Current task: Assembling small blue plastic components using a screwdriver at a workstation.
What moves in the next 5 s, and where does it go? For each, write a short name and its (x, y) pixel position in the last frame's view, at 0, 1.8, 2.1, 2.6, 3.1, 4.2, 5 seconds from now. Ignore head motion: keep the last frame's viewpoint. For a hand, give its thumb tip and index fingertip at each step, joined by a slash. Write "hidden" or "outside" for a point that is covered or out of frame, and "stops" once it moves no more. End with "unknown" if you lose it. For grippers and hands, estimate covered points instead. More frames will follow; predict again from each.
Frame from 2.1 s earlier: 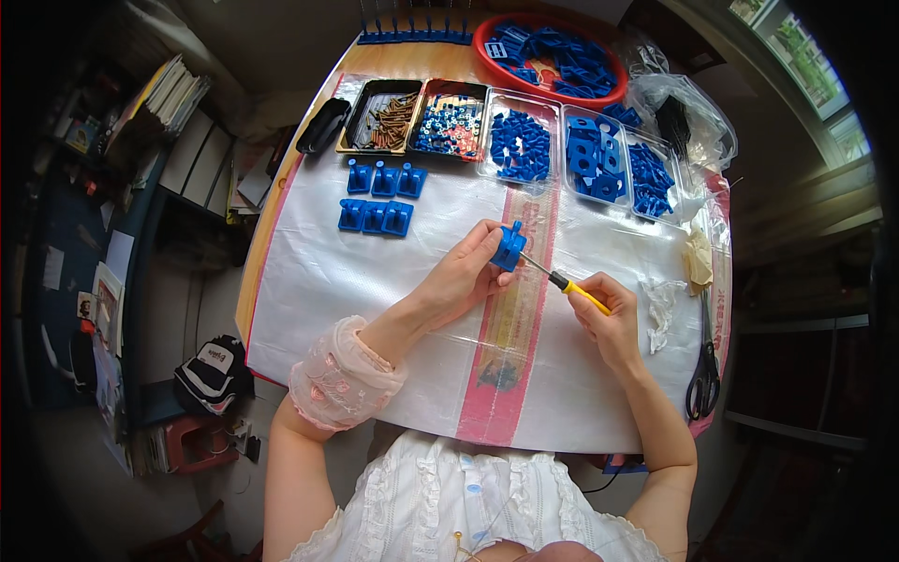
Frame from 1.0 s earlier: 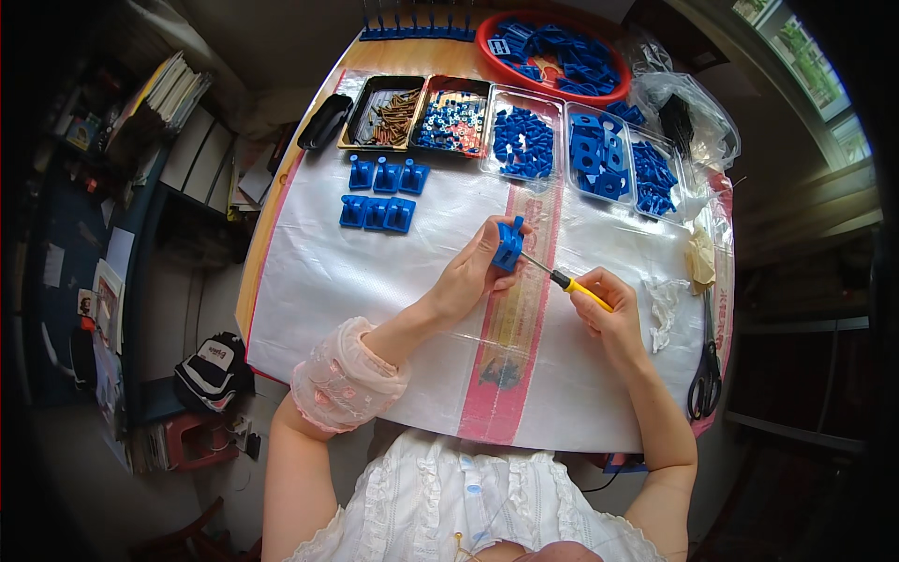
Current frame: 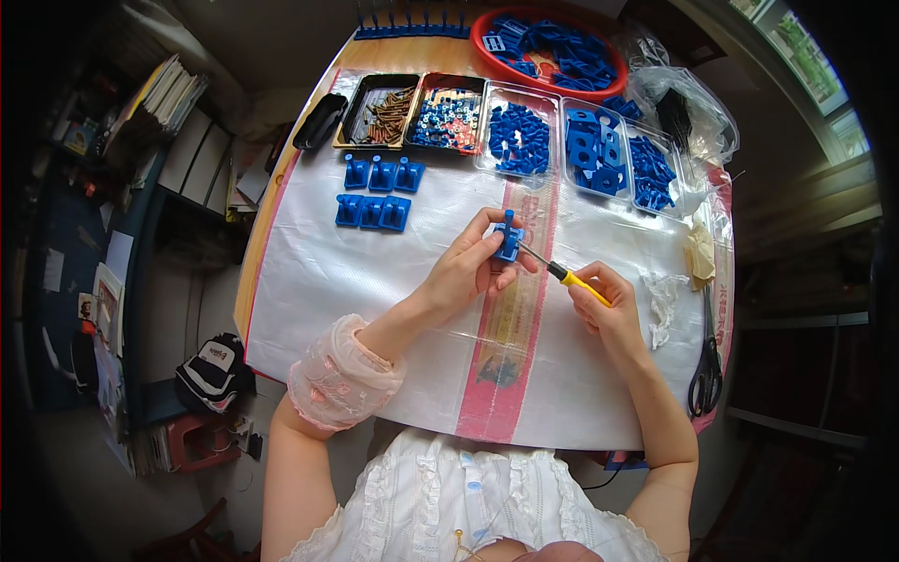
yellow-handled screwdriver: (566, 277) (569, 293) (569, 293) (569, 294) (603, 273) (582, 308) (579, 314)
blue plastic component: (507, 240) (511, 257) (512, 258) (513, 259) (527, 273) (544, 304) (540, 305)
left hand: (498, 229)/(519, 221) (516, 255)/(524, 257) (514, 258)/(523, 258) (516, 258)/(524, 252) (532, 288)/(542, 262) (550, 325)/(560, 292) (549, 323)/(558, 300)
right hand: (570, 287)/(570, 284) (571, 295)/(577, 308) (576, 293)/(577, 307) (579, 290)/(574, 308) (585, 286)/(599, 265) (556, 307)/(562, 296) (558, 312)/(563, 298)

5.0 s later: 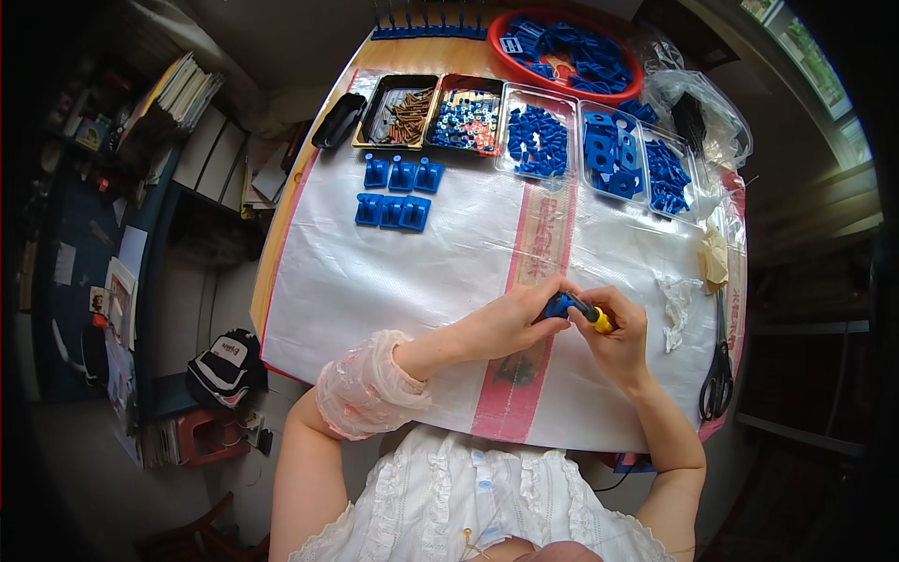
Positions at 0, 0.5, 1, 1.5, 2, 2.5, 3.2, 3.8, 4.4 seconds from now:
yellow-handled screwdriver: (594, 316) (586, 319) (594, 307) (584, 303) stops
blue plastic component: (556, 306) (550, 311) (494, 232) (443, 209) stops
left hand: (565, 324)/(574, 302) (555, 318)/(574, 300) (502, 239)/(504, 223) (450, 206)/(439, 195) (450, 214)/(446, 200) (405, 197)/(403, 174) (418, 208)/(418, 190) (435, 203)/(441, 190) (386, 187)/(385, 177)

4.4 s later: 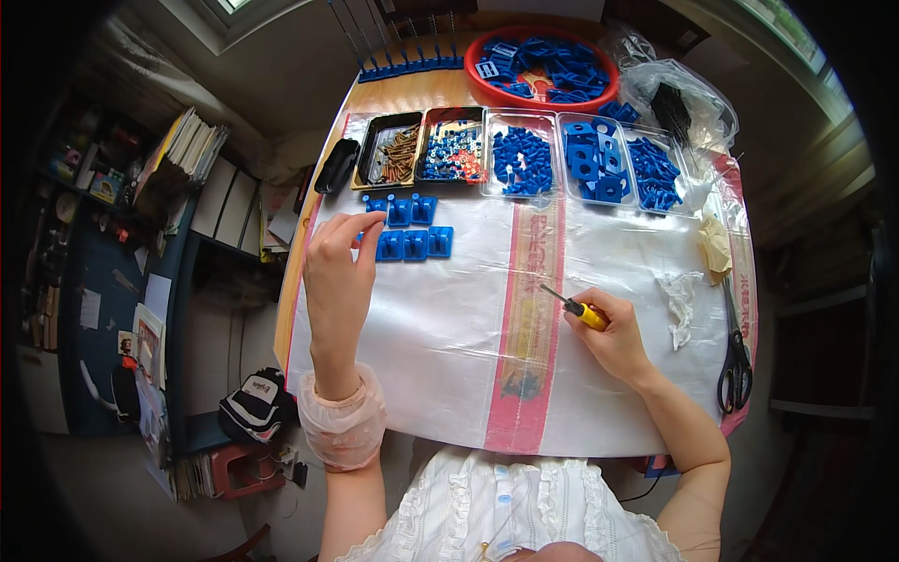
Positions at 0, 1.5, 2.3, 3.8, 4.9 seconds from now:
blue plastic component: (423, 209) (542, 313) (518, 276) (510, 289) (511, 284)
left hand: (380, 226)/(379, 216) (544, 309)/(549, 296) (512, 275)/(517, 264) (513, 288)/(526, 277) (517, 291)/(520, 270)
right hand: (569, 314)/(573, 310) (568, 315)/(569, 303) (577, 309)/(580, 291) (571, 320)/(581, 300) (572, 316)/(578, 300)

